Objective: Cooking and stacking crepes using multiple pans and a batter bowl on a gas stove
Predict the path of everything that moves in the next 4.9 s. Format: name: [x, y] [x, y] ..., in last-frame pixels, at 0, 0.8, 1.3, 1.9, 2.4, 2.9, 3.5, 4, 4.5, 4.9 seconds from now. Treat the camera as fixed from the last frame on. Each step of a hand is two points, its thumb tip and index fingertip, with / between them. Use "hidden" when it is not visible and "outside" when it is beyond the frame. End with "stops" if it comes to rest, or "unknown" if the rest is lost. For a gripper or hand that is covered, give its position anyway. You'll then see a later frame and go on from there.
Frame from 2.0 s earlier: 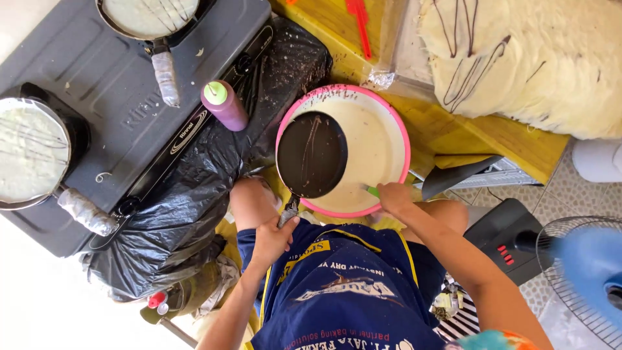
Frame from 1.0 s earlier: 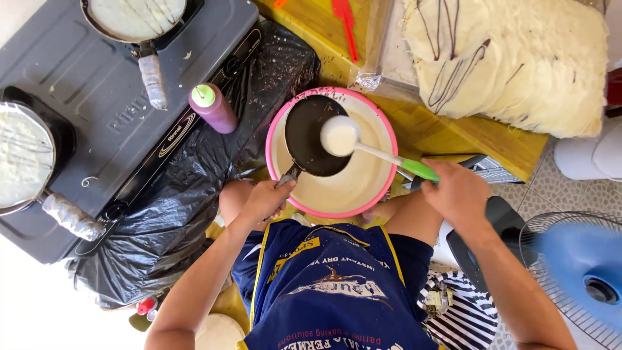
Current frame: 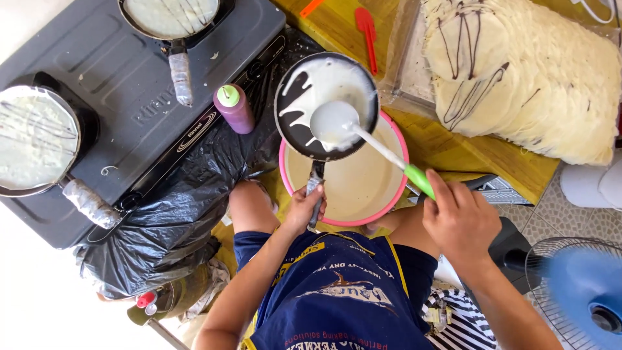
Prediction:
black frying pan with wrapped handle: [326, 108] [363, 156] [370, 147] [360, 152] [333, 157] [310, 151] [340, 156] [331, 153] [350, 156] [338, 156]
ladle with green handle: [377, 146] [413, 143] [412, 137] [423, 144] [379, 194] [401, 173] [404, 154] [398, 183] [404, 141] [400, 182]
left hand: [321, 186]/[323, 198] [333, 209]/[324, 219] [340, 210]/[332, 219] [329, 208]/[319, 218] [301, 202]/[279, 207] [293, 204]/[277, 213] [316, 202]/[307, 214] [306, 205]/[286, 213] [321, 202]/[314, 215] [306, 205]/[288, 210]
right hand: [438, 192]/[427, 170] [444, 194]/[451, 171] [462, 187]/[457, 167] [460, 191]/[465, 172] [403, 220]/[401, 206] [425, 214]/[428, 196] [422, 197]/[430, 180] [424, 229]/[424, 207] [434, 187]/[428, 169] [427, 222]/[426, 204]

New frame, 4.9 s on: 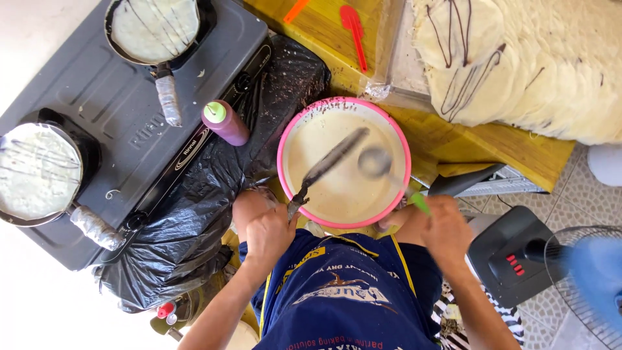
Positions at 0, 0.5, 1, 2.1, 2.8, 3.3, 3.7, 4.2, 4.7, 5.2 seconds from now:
black frying pan with wrapped handle: [334, 157] [340, 162] [348, 151] [66, 165] [62, 173] [58, 180] stops
black frying pan with wrapped handle: [35, 173] [35, 173] [35, 173] [216, 82] [482, 29] [468, 17] [223, 103] [91, 243] [322, 172] [350, 180]
ladle with green handle: [397, 181] [372, 214] hidden [380, 228] stops
purple squeeze bottle with green cap: [225, 122] [225, 122] [225, 122] [225, 122] [225, 122] [225, 122] [224, 129] [222, 136] [397, 201] [414, 193]
crepe with chocolate stripes: [37, 171] [37, 171] [37, 171] [192, 87] [345, 63] [456, 45] stops
left hand: [299, 214]/[281, 221] [285, 206]/[279, 216] [293, 212]/[286, 211] [73, 227]/[101, 228] unknown
right hand: [427, 220]/[426, 201] [392, 232]/[385, 216] [297, 234]/[293, 222] [289, 167]/[273, 162] [487, 131]/[510, 100] [502, 95]/[512, 62] [314, 178]/[292, 195] [199, 161]/[225, 117] [360, 211]/[374, 174] [380, 206]/[404, 181]

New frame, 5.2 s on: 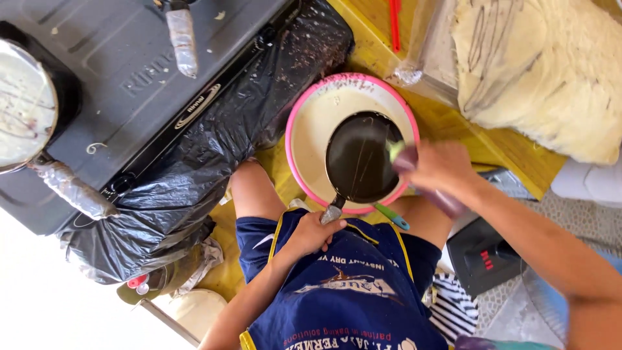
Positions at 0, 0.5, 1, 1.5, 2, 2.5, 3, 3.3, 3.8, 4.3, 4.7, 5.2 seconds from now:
black frying pan with wrapped handle: [364, 158] [287, 133] [146, 153] [336, 138] [350, 109] [340, 106] [341, 109] [364, 98] [392, 138] [400, 135] [379, 127] [366, 140]
ladle with green handle: [387, 212] [387, 212] [393, 193] [400, 174] [426, 154] [406, 131] [411, 128] [404, 145] [412, 140] [426, 131] [406, 170] [380, 194]
purple squeeze bottle with green cap: [426, 181] [377, 149] [242, 87] stops
left hand: [344, 222]/[329, 233] [286, 221]/[281, 225] [228, 252]/[221, 248] [308, 202]/[290, 218] [306, 165]/[280, 168] [312, 158]/[303, 174] [320, 179]/[322, 191] [340, 167]/[339, 182] [346, 183]/[332, 192] [345, 191]/[332, 200] [307, 177]/[301, 178] [308, 173]/[292, 180]
right hand: [395, 189]/[417, 168] [353, 153]/[369, 117] [262, 135]/[280, 95] [403, 185]/[404, 184] [462, 185]/[459, 170] [438, 174]/[437, 147] [448, 176]/[446, 149] [443, 193]/[442, 165] [431, 185]/[435, 164] [444, 180]/[451, 161] [427, 196]/[429, 189] [391, 209]/[389, 202]

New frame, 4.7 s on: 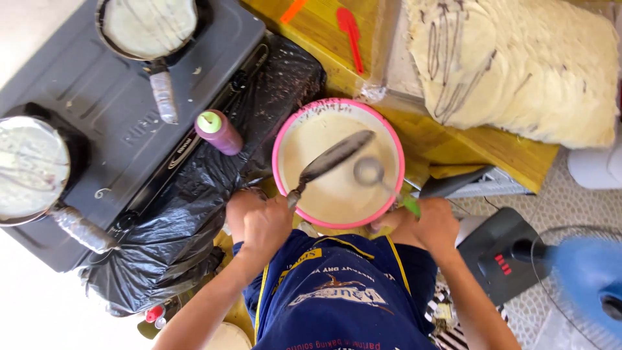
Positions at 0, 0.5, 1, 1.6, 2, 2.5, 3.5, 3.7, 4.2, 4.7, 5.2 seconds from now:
black frying pan with wrapped handle: [335, 157] [329, 170] [323, 160] [278, 74] [122, 8] [147, 25] stops
black frying pan with wrapped handle: [148, 20] [148, 20] [148, 20] outside outside [468, 69] [217, 84] [99, 177] [209, 187] [346, 180] [298, 160]
ladle with green handle: [389, 190] [370, 216] [382, 227] stops
purple squeeze bottle with green cap: [219, 132] [219, 132] [219, 132] [219, 132] [219, 132] [219, 132] [219, 132] [219, 132] [288, 144] [394, 208] [381, 159]
crepe with chocolate stripes: [149, 21] [149, 21] [149, 21] outside outside [469, 67] [455, 66] stops
left hand: [286, 209]/[279, 211] [289, 205]/[275, 213] [287, 209]/[279, 206] [267, 152]/[265, 162] [161, 79]/[176, 95] [126, 115]/[154, 137] [305, 208]/[287, 189] [212, 262]/[205, 256] [242, 272]/[242, 283] [326, 246]/[319, 254] [291, 240]/[286, 250]
right hand: [413, 213]/[417, 205] [383, 230]/[382, 223] [248, 210]/[242, 190] [147, 33]/[149, 41] [340, 86]/[318, 74] [451, 170]/[446, 159] [298, 189]/[290, 192] [237, 172]/[254, 157] [277, 150]/[297, 119] [372, 215]/[381, 183] [351, 160]/[378, 133]

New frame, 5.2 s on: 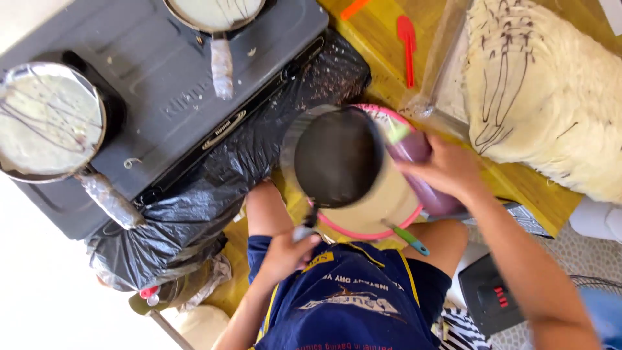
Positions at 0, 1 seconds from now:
black frying pan with wrapped handle: [332, 157] [346, 165]
ladle with green handle: [402, 235] [405, 215]
purple squeeze bottle with green cap: [420, 169] [255, 117]
left hand: [315, 236]/[307, 245] [329, 229]/[315, 242]
right hand: [392, 166]/[417, 142] [411, 219]/[408, 217]

